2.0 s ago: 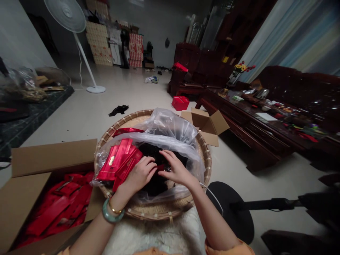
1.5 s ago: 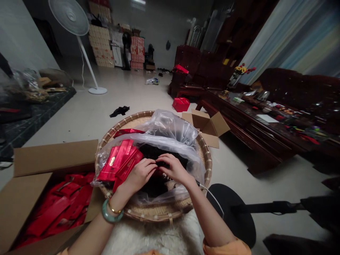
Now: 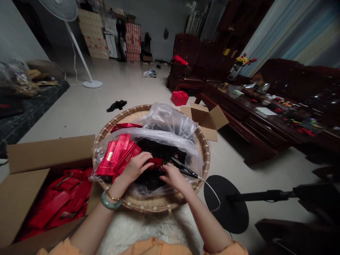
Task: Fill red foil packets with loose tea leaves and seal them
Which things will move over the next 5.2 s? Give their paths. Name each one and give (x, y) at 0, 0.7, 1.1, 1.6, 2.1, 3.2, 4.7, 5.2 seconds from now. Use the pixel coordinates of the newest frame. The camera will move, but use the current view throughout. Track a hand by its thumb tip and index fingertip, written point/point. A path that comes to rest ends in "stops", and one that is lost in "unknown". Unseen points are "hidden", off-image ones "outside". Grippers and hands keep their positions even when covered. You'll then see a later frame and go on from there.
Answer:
left hand: (152, 162)/(153, 158) (153, 162)/(154, 160) (154, 163)/(157, 162) (154, 163)/(157, 163) (155, 164)/(157, 164) (155, 165)/(158, 166) (159, 178)/(158, 171) (157, 170)/(154, 165)
right hand: (162, 176)/(161, 171) (166, 169)/(166, 168) (173, 156)/(174, 154) (163, 157)/(158, 155) (162, 157)/(159, 154) (156, 169)/(156, 166) (161, 164)/(161, 167) (165, 158)/(163, 150)

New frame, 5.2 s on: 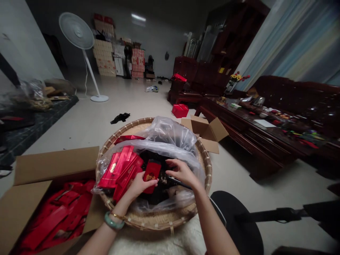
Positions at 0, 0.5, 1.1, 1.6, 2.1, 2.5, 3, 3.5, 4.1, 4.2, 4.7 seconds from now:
red foil packet with gold label: (151, 176) (152, 186) (153, 187) (155, 179) (155, 183) (156, 188) (156, 190) (156, 189) (153, 186) (154, 186) (154, 193)
black corded heat sealer: (178, 182) (178, 182) (178, 182) (178, 182) (178, 182) (178, 182) (178, 182) (178, 182) (180, 168) (174, 169) (164, 171)
left hand: (159, 182)/(156, 177) (158, 168)/(159, 170) (160, 171)/(158, 170) (158, 182)/(159, 176) (158, 175)/(159, 175) (160, 171)/(161, 175) (159, 172)/(160, 171) (163, 182)/(163, 177) (160, 181)/(160, 177) (161, 182)/(162, 177) (161, 178)/(162, 180)
right hand: (167, 169)/(165, 161) (158, 167)/(160, 172) (158, 170)/(160, 172) (160, 181)/(157, 174) (160, 174)/(160, 175) (160, 169)/(161, 172) (160, 171)/(162, 172) (163, 168)/(162, 170) (177, 175)/(178, 164) (172, 176)/(171, 165) (162, 175)/(160, 172)

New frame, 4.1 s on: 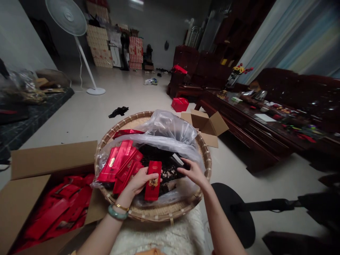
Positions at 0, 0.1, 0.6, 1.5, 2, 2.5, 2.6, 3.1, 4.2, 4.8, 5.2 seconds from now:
red foil packet with gold label: (153, 181) (154, 181) (155, 187) (153, 187) (151, 184) (150, 186) (150, 186) (150, 187) (150, 177) (156, 180) (153, 172)
black corded heat sealer: (181, 163) (174, 164) (164, 166) (165, 167) (163, 166) (162, 167) (162, 167) (162, 168) (177, 174) (187, 182) (187, 182)
left hand: (160, 175)/(160, 171) (161, 176)/(162, 172) (161, 172)/(162, 175) (159, 169)/(161, 173) (157, 162)/(159, 165) (158, 162)/(156, 168) (158, 162)/(156, 169) (158, 163)/(155, 170) (153, 160)/(150, 161) (157, 163)/(157, 164) (149, 158)/(148, 158)
right hand: (177, 169)/(178, 159) (172, 171)/(171, 160) (162, 170)/(160, 166) (165, 171)/(163, 166) (162, 169)/(160, 166) (158, 166)/(161, 169) (158, 166)/(161, 169) (158, 167)/(161, 170) (170, 179)/(174, 172) (159, 162)/(159, 166) (153, 177)/(154, 170)

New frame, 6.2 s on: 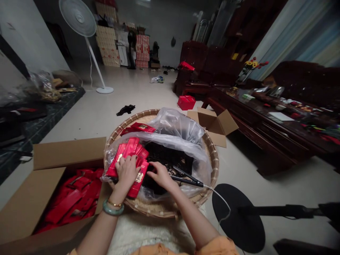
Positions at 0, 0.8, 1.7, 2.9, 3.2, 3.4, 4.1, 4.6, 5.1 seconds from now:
red foil packet with gold label: (138, 179) (149, 163) (169, 162) (171, 165) (171, 167) (170, 164) (169, 170) (172, 165) (170, 168)
red foil packet with gold label: hidden (145, 178) (149, 177) (132, 167) stops
left hand: (139, 166)/(136, 157) (143, 163)/(144, 159) (144, 176)/(147, 159) (156, 164)/(156, 166) (157, 165)/(158, 166) (154, 161)/(155, 159) (155, 161)/(157, 163) (154, 168)/(158, 156) (155, 170)/(162, 159)
right hand: (147, 172)/(147, 163) (156, 157)/(156, 153) (180, 159)/(180, 162) (168, 167)/(167, 164) (167, 170)/(164, 167) (170, 165)/(166, 164) (166, 170)/(158, 168) (174, 164)/(165, 163) (173, 160)/(161, 166)

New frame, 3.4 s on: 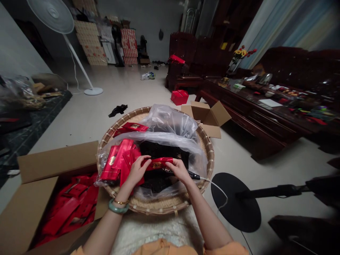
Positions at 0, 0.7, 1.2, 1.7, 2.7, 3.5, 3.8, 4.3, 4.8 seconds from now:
red foil packet with gold label: (159, 164) (157, 170) (160, 165) (161, 166) (153, 163) (148, 161) stops
handful of dark tea leaves: hidden hidden hidden hidden hidden hidden (161, 183) (165, 167) (167, 164)
left hand: (149, 160)/(150, 158) (150, 160)/(152, 162) (149, 167)/(153, 155) (151, 169)/(157, 157) (150, 170)/(150, 157) (150, 166)/(146, 156) stops
right hand: (165, 162)/(161, 162) (161, 168)/(154, 167) (168, 161)/(160, 161) (168, 157)/(157, 164) (168, 158)/(163, 159) (153, 196)/(150, 173) (157, 189)/(151, 180) (167, 162)/(164, 159) (170, 158)/(167, 156)

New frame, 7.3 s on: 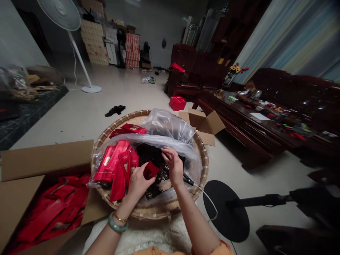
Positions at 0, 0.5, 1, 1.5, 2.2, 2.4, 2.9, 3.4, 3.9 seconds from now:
red foil packet with gold label: (151, 171) (150, 170) (151, 172) (153, 177) (153, 183) (153, 183) (152, 184) (152, 183) (151, 179)
black corded heat sealer: (188, 179) (188, 179) (188, 179) (188, 179) (188, 179) (188, 179) (188, 179) (188, 179) (176, 170)
left hand: (153, 175)/(149, 163) (153, 174)/(147, 163) (153, 173)/(150, 167) (156, 172)/(155, 170) (159, 175)/(158, 171) (160, 178)/(158, 172) (156, 170)/(159, 173) (159, 173)/(160, 170) (156, 171)/(155, 169)
right hand: (174, 153)/(163, 152) (157, 171)/(154, 166) (158, 168)/(153, 166) (158, 167)/(155, 162) (157, 166)/(160, 168) (158, 164)/(160, 168) (157, 165)/(158, 169) (159, 163)/(158, 167) (177, 177)/(178, 165)

